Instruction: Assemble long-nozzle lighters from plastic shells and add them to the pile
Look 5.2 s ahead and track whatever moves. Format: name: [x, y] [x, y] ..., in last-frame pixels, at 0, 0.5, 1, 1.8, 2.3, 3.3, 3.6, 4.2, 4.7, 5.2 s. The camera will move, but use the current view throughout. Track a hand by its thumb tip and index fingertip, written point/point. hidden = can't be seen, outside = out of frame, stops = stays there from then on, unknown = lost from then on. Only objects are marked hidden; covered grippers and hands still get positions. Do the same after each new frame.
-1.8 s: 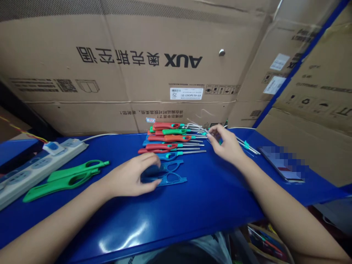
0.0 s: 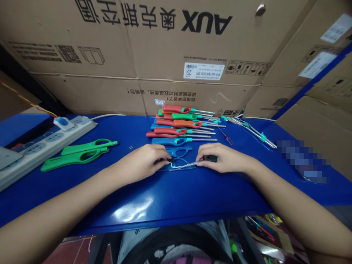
blue lighter shell, lower half: [172, 166] [173, 167] [173, 166] [174, 165] [177, 164] [178, 168] [181, 168] stops
left hand: [169, 161]/[173, 161] [168, 162]/[171, 163] [169, 163]/[171, 164] [168, 163]/[171, 166] [174, 165]/[175, 162] [175, 173]/[181, 167] [177, 173]/[183, 169] [177, 173]/[183, 168] [177, 173]/[182, 172] [177, 173]/[183, 166]
right hand: [200, 165]/[198, 166] [200, 170]/[201, 171] [199, 170]/[201, 170] [198, 163]/[202, 166] [203, 161]/[206, 163] [194, 168]/[191, 164] [194, 168]/[194, 164] [194, 169]/[195, 164] [194, 170]/[195, 169] [196, 170]/[194, 167]

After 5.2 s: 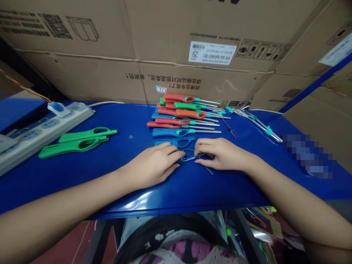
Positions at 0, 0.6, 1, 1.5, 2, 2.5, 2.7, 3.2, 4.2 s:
metal nozzle with green collar and wires: [198, 157] [228, 145] [230, 145] [222, 158] [222, 158] [222, 158] [222, 158] [222, 158] [196, 161]
small green trigger: hidden hidden hidden hidden hidden [247, 108] [239, 106] [213, 145] [186, 157]
left hand: [179, 164]/[185, 157] [179, 163]/[183, 153] [177, 163]/[179, 157] [174, 160]/[181, 154] [174, 160]/[181, 154] [172, 159]/[178, 155] [173, 160]/[178, 154] [178, 159]/[182, 152] [179, 164]/[182, 157]
right hand: [198, 161]/[196, 159] [194, 162]/[187, 154] [193, 163]/[188, 154] [243, 117]/[245, 112] [254, 118]/[252, 119] [247, 112]/[249, 110] [235, 108]/[240, 108] [217, 149]/[221, 147] [193, 158]/[192, 160]

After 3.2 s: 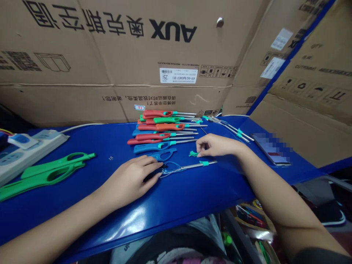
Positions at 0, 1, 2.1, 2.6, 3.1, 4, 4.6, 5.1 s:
blue lighter shell, lower half: [164, 171] [160, 176] [160, 177] [164, 175] [166, 175] [159, 175] stops
metal nozzle with green collar and wires: [200, 165] [176, 172] [206, 160] [192, 164] [192, 164] [192, 164] [204, 158] [204, 159]
small green trigger: [193, 153] [167, 170] [165, 171] [166, 171] [169, 172] [161, 172] stops
clear lighter gas tank: hidden hidden hidden hidden hidden [169, 133] [153, 159] [154, 159]
left hand: [160, 173]/[165, 166] [162, 178]/[165, 170] [163, 179]/[164, 171] [166, 182]/[170, 165] [158, 180]/[171, 170] [163, 158]/[167, 151] [160, 157]/[158, 162] [160, 162]/[156, 167]
right hand: [197, 156]/[201, 155] [175, 170]/[175, 171] [175, 173]/[174, 173] [178, 154]/[176, 154] [217, 124]/[218, 119] [175, 136]/[175, 136] [173, 179]/[169, 179] [166, 169]/[171, 168]

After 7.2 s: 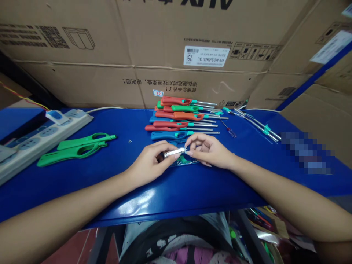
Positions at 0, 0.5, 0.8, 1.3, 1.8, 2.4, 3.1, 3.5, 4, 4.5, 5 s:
metal nozzle with green collar and wires: [232, 153] [232, 153] [232, 153] [232, 153] [232, 153] [232, 153] [232, 153] [232, 153] [232, 153] [232, 153] [222, 149]
clear lighter gas tank: [174, 153] [174, 151] [174, 150] [174, 151] [174, 153] [174, 157] [175, 155] [175, 157] [172, 152] [169, 162] [171, 162]
left hand: [179, 156]/[180, 156] [180, 153]/[179, 154] [178, 151]/[178, 152] [179, 154]/[179, 154] [180, 155]/[180, 155] [180, 159]/[184, 157] [181, 157]/[183, 158] [182, 159]/[184, 162] [177, 155]/[176, 150] [177, 164]/[176, 160] [176, 164]/[176, 163]
right hand: [187, 154]/[187, 147] [189, 152]/[189, 145] [188, 153]/[187, 153] [188, 148]/[186, 151] [188, 150]/[189, 153] [185, 154]/[188, 157] [186, 150]/[190, 153] [185, 156]/[190, 155] [190, 140]/[188, 144] [194, 133]/[191, 139] [183, 158]/[180, 148]

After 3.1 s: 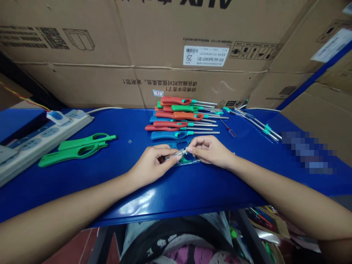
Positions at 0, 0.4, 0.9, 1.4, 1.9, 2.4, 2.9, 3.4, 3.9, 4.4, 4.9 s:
blue lighter shell, upper half: [173, 145] [173, 145] [173, 145] [173, 145] [173, 145] [173, 145] [173, 145] [173, 145] [173, 145] [173, 145] [180, 141]
metal nozzle with green collar and wires: [233, 154] [233, 154] [233, 154] [233, 154] [222, 148] [222, 149] [225, 148] [231, 146] [206, 153] [208, 155] [210, 157]
clear lighter gas tank: [175, 155] [175, 157] [172, 152] [169, 162] [171, 161] [172, 162] [171, 162] hidden hidden hidden [174, 159]
left hand: [181, 157]/[183, 157] [182, 158]/[184, 161] [177, 155]/[176, 150] [177, 164]/[176, 160] [177, 163]/[176, 163] [176, 163]/[175, 164] [175, 163]/[176, 161] [178, 171]/[188, 162] [175, 169]/[189, 162] [172, 165]/[187, 163] [175, 156]/[180, 140]
right hand: [185, 150]/[190, 152] [184, 156]/[190, 154] [190, 139]/[188, 143] [194, 133]/[191, 138] [183, 158]/[180, 148] [182, 156]/[181, 146] [188, 148]/[185, 144] [198, 159]/[191, 159] [197, 153]/[189, 152] [195, 147]/[191, 147] [192, 141]/[197, 140]

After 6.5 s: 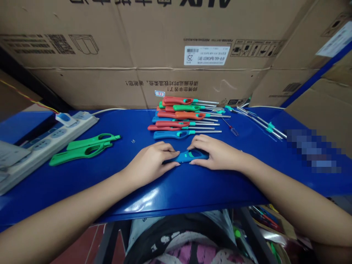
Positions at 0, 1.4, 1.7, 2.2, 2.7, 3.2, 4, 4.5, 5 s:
blue lighter shell, lower half: [184, 161] [182, 152] [181, 149] [180, 146] [178, 151] [171, 142] [176, 157] [178, 161] [183, 158]
blue lighter shell, upper half: [183, 156] [182, 149] [179, 145] [179, 143] [178, 147] [170, 139] [175, 154] [178, 157] [183, 155]
metal nozzle with green collar and wires: hidden [236, 147] [234, 138] [232, 132] [214, 132] [201, 132] [195, 151] [197, 155] [220, 150]
small green trigger: hidden hidden hidden hidden hidden [180, 135] hidden hidden [196, 154]
left hand: [178, 163]/[181, 156] [176, 156]/[179, 148] [178, 152]/[178, 145] [175, 151]/[178, 142] [176, 155]/[177, 148] [169, 146]/[169, 140] [173, 160]/[176, 155] [174, 164]/[176, 159] [177, 162]/[180, 152]
right hand: [192, 163]/[188, 152] [191, 153]/[195, 149] [192, 147]/[192, 143] [194, 146]/[191, 141] [190, 150]/[187, 145] [205, 132]/[202, 132] [194, 152]/[197, 154] [195, 156]/[197, 158] [213, 151]/[218, 150]

